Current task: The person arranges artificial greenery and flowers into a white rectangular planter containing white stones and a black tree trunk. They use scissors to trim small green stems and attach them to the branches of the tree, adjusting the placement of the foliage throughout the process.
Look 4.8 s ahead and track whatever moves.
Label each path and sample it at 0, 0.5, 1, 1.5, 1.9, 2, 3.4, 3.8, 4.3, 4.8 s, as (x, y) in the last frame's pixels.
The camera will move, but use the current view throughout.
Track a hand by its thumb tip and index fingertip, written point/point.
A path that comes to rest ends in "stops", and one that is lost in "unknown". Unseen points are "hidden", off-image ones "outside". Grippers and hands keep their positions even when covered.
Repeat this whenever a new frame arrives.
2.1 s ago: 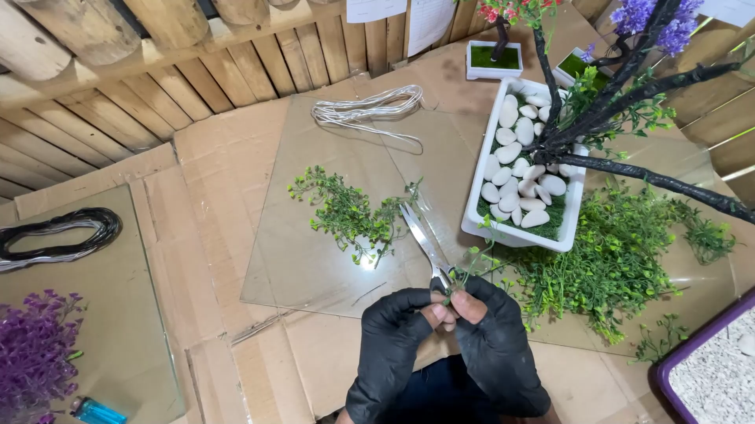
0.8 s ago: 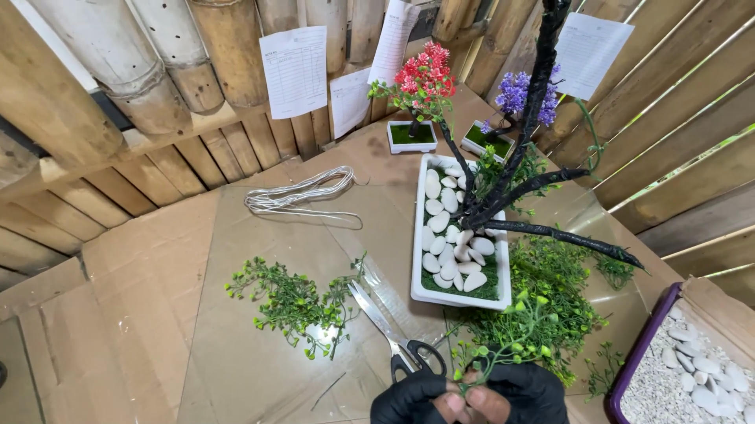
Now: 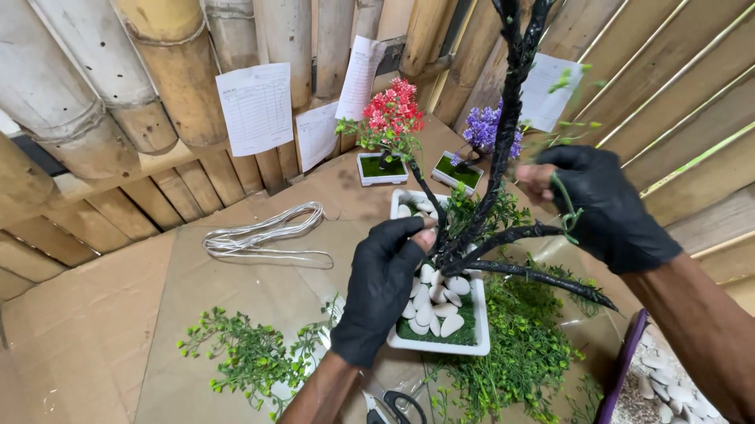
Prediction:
small green artificial sprig: (564, 120) (478, 135) (478, 142) (468, 144) (464, 151) (462, 154) (462, 158) (456, 163) stops
left hand: (427, 235)/(432, 220) (455, 182)/(455, 182) (457, 179)/(463, 183) (420, 204)/(421, 202) (437, 204)/(423, 188) (438, 203)/(428, 187) (436, 206)/(430, 187) (443, 197)/(436, 183) (437, 198)/(433, 184) (443, 202)/(434, 184)
right hand: (517, 170)/(532, 196) (475, 179)/(460, 196) (453, 176)/(457, 174) (450, 174)/(443, 174) (444, 175)/(438, 174) (442, 178)/(437, 176) (442, 181)/(439, 173) (449, 183)/(446, 172) (447, 182)/(445, 169) (438, 181)/(437, 166)

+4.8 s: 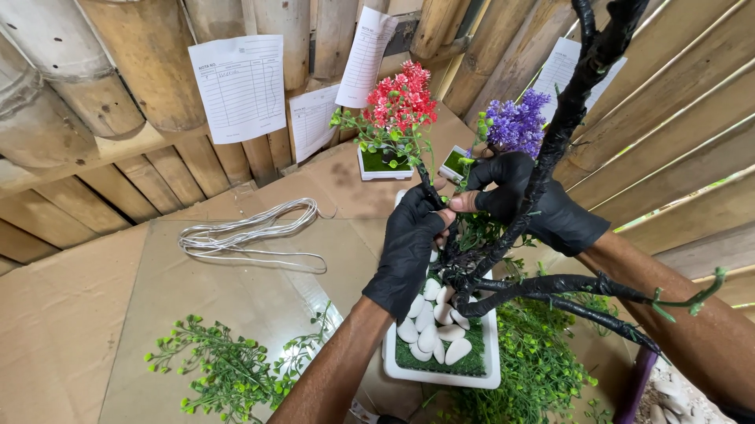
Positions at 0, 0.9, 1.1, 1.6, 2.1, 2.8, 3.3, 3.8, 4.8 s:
left hand: (454, 209)/(445, 186) (451, 211)/(444, 189) (450, 210)/(439, 190) (447, 217)/(438, 196) (452, 217)/(443, 201) (426, 286)/(428, 253) (410, 308)/(419, 274) (406, 308)/(421, 288) (405, 306)/(419, 290)
right hand: (453, 188)/(452, 169) (448, 188)/(450, 164) (453, 192)/(455, 167) (539, 172)/(536, 161) (685, 276)/(703, 288) (534, 405)/outside (519, 416)/outside (518, 413)/outside (510, 409)/outside

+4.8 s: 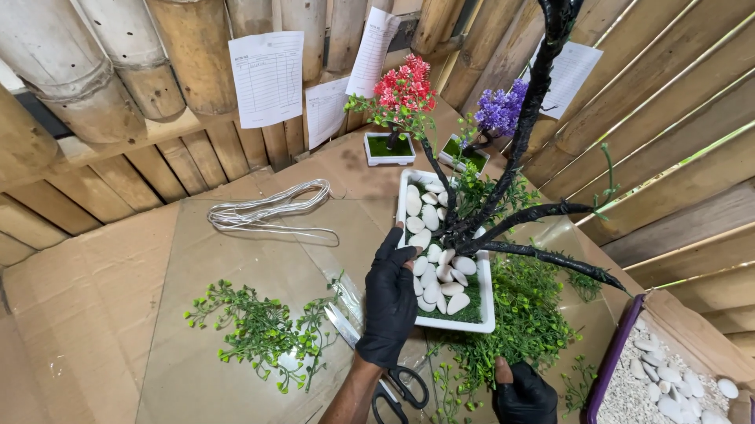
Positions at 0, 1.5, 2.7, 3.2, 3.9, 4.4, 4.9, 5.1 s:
left hand: (406, 261)/(418, 247) (413, 260)/(426, 250) (410, 262)/(419, 250) (408, 261)/(412, 243) (414, 260)/(407, 231) (416, 244)/(418, 234) stops
right hand: (500, 361)/(506, 392) (493, 364)/(491, 386) (479, 358)/(488, 385) unknown

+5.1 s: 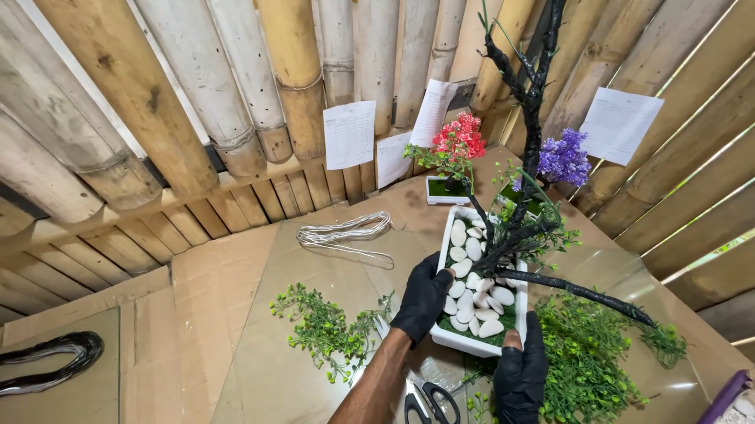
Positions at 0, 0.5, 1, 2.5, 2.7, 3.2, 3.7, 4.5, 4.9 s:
left hand: (451, 269)/(455, 257) (450, 268)/(455, 256) (449, 270)/(453, 260) (449, 281)/(442, 260) (448, 281)/(440, 258) (449, 280)/(442, 257) (450, 280)/(442, 257) (450, 280)/(443, 258) (448, 263)/(440, 243)
right hand: (512, 333)/(531, 314) (511, 333)/(531, 314) (514, 334)/(531, 312) (529, 316)/(529, 288) (526, 310)/(528, 290) (517, 302)/(522, 282) stops

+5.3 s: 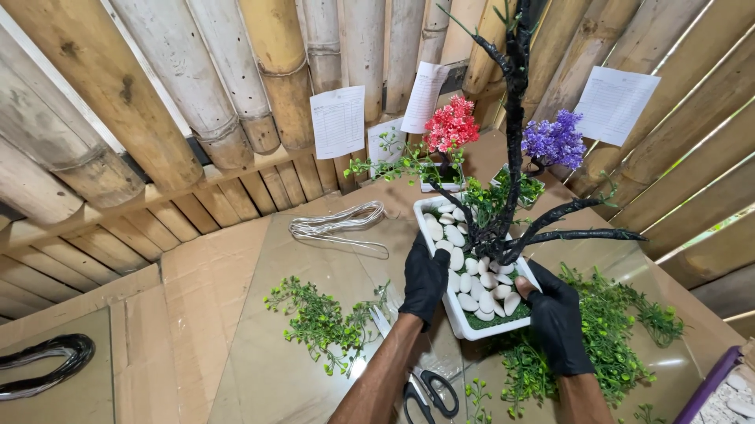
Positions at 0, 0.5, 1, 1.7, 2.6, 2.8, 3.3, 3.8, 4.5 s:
left hand: (442, 246)/(428, 222) (440, 248)/(426, 225) (438, 256)/(423, 231) (445, 251)/(413, 234) (438, 238)/(398, 224) (427, 231)/(391, 212) (428, 234)/(395, 213) (426, 239)/(382, 213) (425, 245)/(386, 220)
right hand: (518, 279)/(521, 261) (518, 280)/(521, 261) (518, 279)/(515, 260) (520, 266)/(517, 251) (522, 260)/(528, 243) (523, 260)/(526, 248) (523, 255)/(523, 247) (515, 246)/(519, 240) (516, 243)/(517, 240)

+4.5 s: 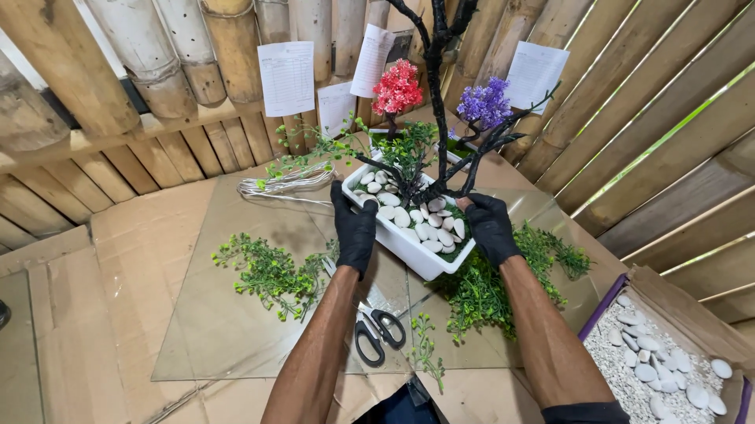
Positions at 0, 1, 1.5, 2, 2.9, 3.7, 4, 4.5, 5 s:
left hand: (375, 197)/(337, 177) (366, 172)/(359, 179) (362, 186)/(354, 192) (362, 183)/(355, 190) (365, 174)/(353, 173) (372, 177)/(365, 181) (368, 183)/(361, 189) (364, 183)/(356, 188) (363, 182)/(355, 186)

